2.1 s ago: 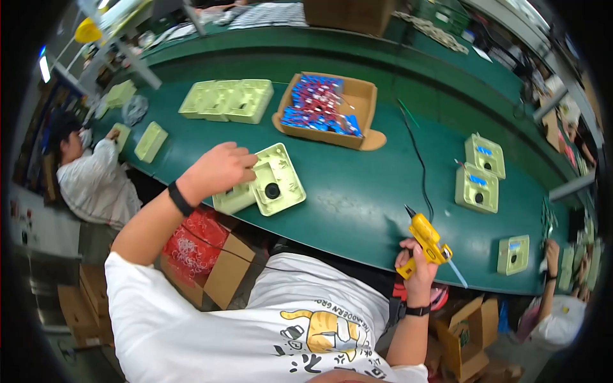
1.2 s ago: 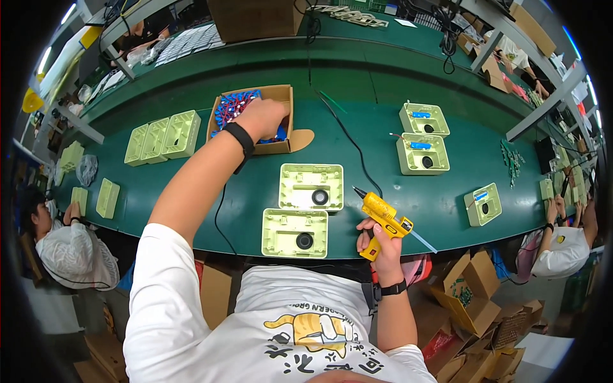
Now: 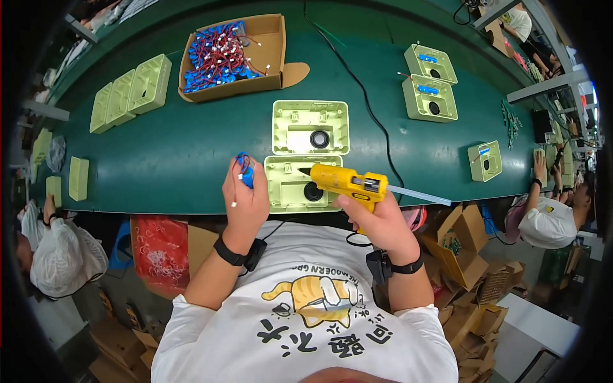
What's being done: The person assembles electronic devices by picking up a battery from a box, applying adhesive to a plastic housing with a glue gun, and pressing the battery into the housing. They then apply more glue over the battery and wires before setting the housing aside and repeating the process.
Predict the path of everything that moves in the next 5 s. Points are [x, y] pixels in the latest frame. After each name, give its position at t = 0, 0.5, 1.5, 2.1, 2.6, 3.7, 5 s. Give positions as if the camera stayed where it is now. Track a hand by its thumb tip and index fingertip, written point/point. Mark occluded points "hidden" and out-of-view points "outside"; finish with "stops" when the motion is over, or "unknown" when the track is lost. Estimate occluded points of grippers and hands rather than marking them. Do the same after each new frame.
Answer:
yellow hot glue gun: [347, 182] [320, 174] [345, 203] [353, 201] [353, 201] [348, 203] [356, 201]
light green plastic housing: [303, 184] [303, 184] [303, 184] [303, 184] [303, 184] [303, 184] [332, 190]
blue battery with wire lead: [246, 172] [229, 164] [284, 153] [300, 164] [313, 169] [314, 169] [330, 173]
left hand: [255, 164]/[253, 165] [249, 158]/[242, 151] [284, 169]/[293, 157] [291, 181]/[304, 170] [292, 183]/[299, 180] [288, 198]/[300, 181] [316, 216]/[310, 178]
right hand: [342, 198]/[335, 194] [314, 191]/[320, 179] [342, 217]/[349, 215] [345, 212]/[353, 213] [345, 214]/[351, 214] [345, 216]/[349, 214] [348, 214]/[349, 209]

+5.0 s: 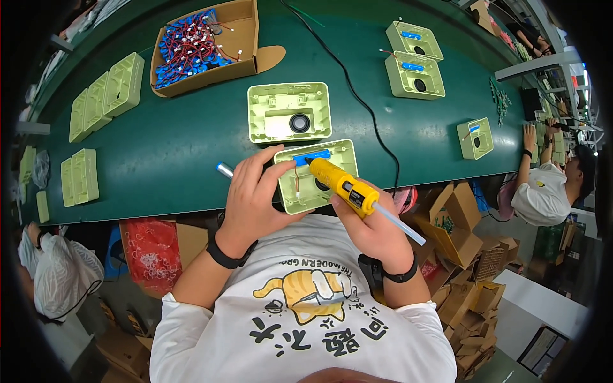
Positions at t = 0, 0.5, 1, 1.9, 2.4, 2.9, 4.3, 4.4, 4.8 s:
yellow hot glue gun: [343, 186] [346, 189] [352, 194] [394, 195] [407, 212] [383, 172] [334, 148] stops
light green plastic housing: [316, 175] [322, 180] [324, 182] [332, 163] [446, 119] stops
blue battery with wire lead: [312, 157] [319, 158] [323, 161] [328, 145] [446, 109] stops
left hand: [303, 204]/[292, 164] [303, 205]/[302, 177] [305, 207]/[304, 184] [313, 191]/[292, 166] [345, 158]/[374, 148] [223, 173]/[234, 160] [230, 176]/[223, 163] [229, 174]/[222, 161] [226, 173]/[218, 154]
right hand: [336, 199]/[337, 194] [334, 207]/[331, 201] [338, 209]/[334, 197] [386, 211]/[366, 207] [403, 232]/[380, 232] [379, 191]/[362, 192] [325, 164]/[327, 155] [327, 162]/[328, 156] [329, 160]/[330, 157]

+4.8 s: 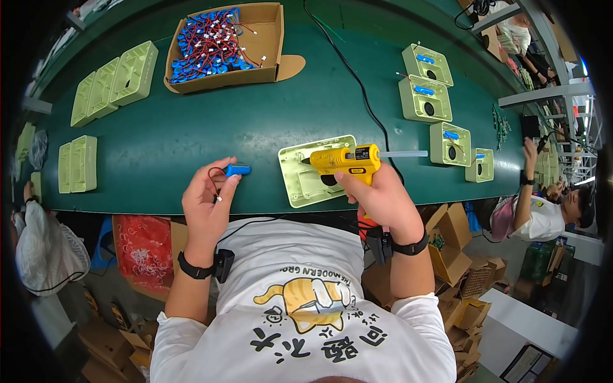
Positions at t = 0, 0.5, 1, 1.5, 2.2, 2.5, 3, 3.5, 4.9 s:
yellow hot glue gun: [345, 161] [379, 172] [367, 177] [370, 168] [371, 171] [369, 174] [366, 178] [365, 177] [343, 203]
light green plastic housing: [318, 170] [318, 170] [318, 170] [318, 170] [318, 170] [318, 170] [318, 170] [320, 171] [326, 189]
blue battery with wire lead: [238, 170] [313, 153] [315, 157] [313, 154] [320, 155] [321, 155] [315, 154] [316, 154] [323, 169]
left hand: [234, 179]/[227, 159] [308, 162]/[297, 156] [315, 167]/[304, 166] [317, 161]/[304, 161] [315, 166]/[310, 163] [306, 169]/[309, 161] [304, 175]/[304, 157] [303, 201]/[308, 160] [302, 202]/[297, 185]
right hand: [338, 176]/[338, 173] [365, 181]/[364, 178] [353, 186]/[357, 176] [358, 176]/[359, 168] [358, 180]/[359, 170] [357, 183]/[358, 173] [353, 185]/[354, 175] [353, 187]/[353, 178] [329, 222]/[329, 217]

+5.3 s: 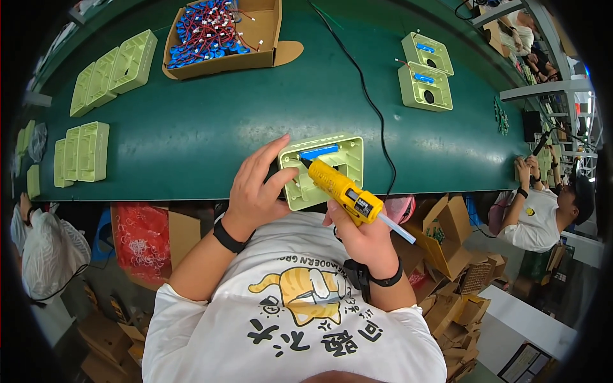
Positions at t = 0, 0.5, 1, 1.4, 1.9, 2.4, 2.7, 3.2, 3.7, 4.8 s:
yellow hot glue gun: [344, 190] [355, 186] [384, 211] [401, 222] [405, 152] [389, 140] [387, 142] [393, 143] [389, 141] [377, 160]
light green plastic housing: [322, 171] [333, 167] [346, 161] [458, 145] stops
light green plastic housing: [73, 153] [73, 153] [73, 153] [73, 153] [73, 153] [106, 179] [141, 186] [285, 161] [285, 161] [304, 169]
light green plastic housing: [93, 151] [93, 151] [93, 151] [93, 151] [93, 151] [124, 137] [161, 129] [304, 106] stops
blue battery with wire lead: [319, 151] [329, 148] [341, 144] [460, 136] stops
right hand: [329, 204]/[326, 194] [334, 206]/[333, 194] [374, 228]/[355, 228] [392, 242]/[368, 243] [400, 162]/[385, 160] [382, 148]/[370, 147] [382, 149]/[369, 148] [387, 152]/[372, 149] [380, 152]/[367, 149] [367, 170]/[355, 164]

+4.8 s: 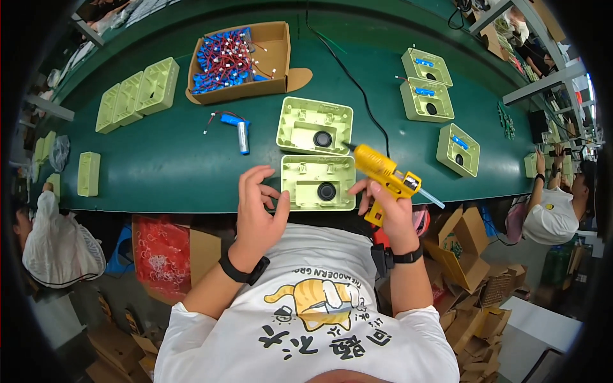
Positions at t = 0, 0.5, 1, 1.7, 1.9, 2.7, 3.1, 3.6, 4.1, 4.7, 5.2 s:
yellow hot glue gun: [385, 172] [338, 172] [367, 183] [364, 199] [370, 200] [372, 199] [368, 199] [372, 201] [375, 198] [363, 221] [365, 222]
light green plastic housing: [318, 183] [320, 186] [320, 186] [330, 186] [329, 187] [328, 186] [324, 186] [327, 190] [323, 191] [339, 202] [338, 202]
blue battery with wire lead: [243, 137] [243, 136] [271, 161] [320, 174] [320, 173] [327, 172] [322, 171] [324, 175] [322, 176] [336, 185] [335, 185]
left hand: [282, 193]/[270, 171] [250, 134]/[236, 126] [274, 165]/[273, 155] [317, 183]/[317, 169] [317, 183]/[313, 172] [316, 185]/[310, 180] [312, 195]/[310, 174] [313, 224]/[312, 184] [310, 225]/[309, 188] [324, 235]/[317, 212] [324, 236]/[316, 213]
right hand: [376, 182]/[365, 177] [331, 188]/[329, 186] [357, 194]/[352, 190] [355, 212]/[357, 209] [358, 211]/[356, 205] [360, 211]/[357, 199] [353, 210]/[351, 197] [358, 210]/[355, 200] [362, 210]/[359, 199] [347, 237]/[344, 227] [351, 237]/[348, 227]

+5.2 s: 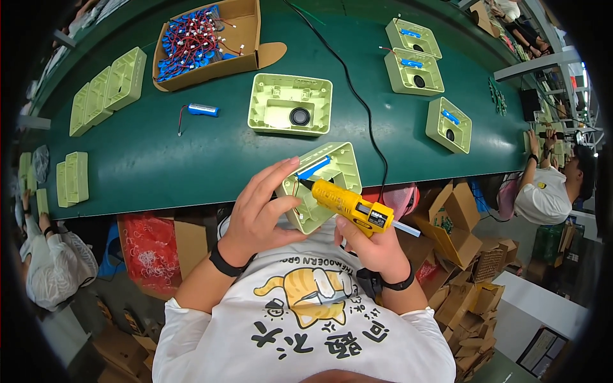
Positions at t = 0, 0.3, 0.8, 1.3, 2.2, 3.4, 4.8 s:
yellow hot glue gun: [351, 205] [353, 204] [406, 199] [424, 211] [325, 178] [327, 172] [359, 174]
light green plastic housing: [319, 186] [320, 183] [334, 172] [414, 120] [437, 115] stops
light green plastic housing: [290, 104] [290, 104] [290, 104] [290, 104] [289, 165] [296, 169] [308, 174]
blue battery with wire lead: [314, 168] [314, 165] [330, 154] [411, 109] [437, 105] stops
left hand: [307, 222]/[296, 198] [308, 219]/[294, 197] [317, 203]/[307, 165] [390, 149]/[389, 119] [277, 193]/[251, 140] [285, 195]/[261, 149] [302, 211]/[297, 153]
right hand: [336, 222]/[332, 210] [339, 219]/[335, 207] [394, 216]/[374, 207] [421, 227]/[403, 230] [318, 191]/[307, 182] [318, 190]/[309, 182] [346, 189]/[341, 178]

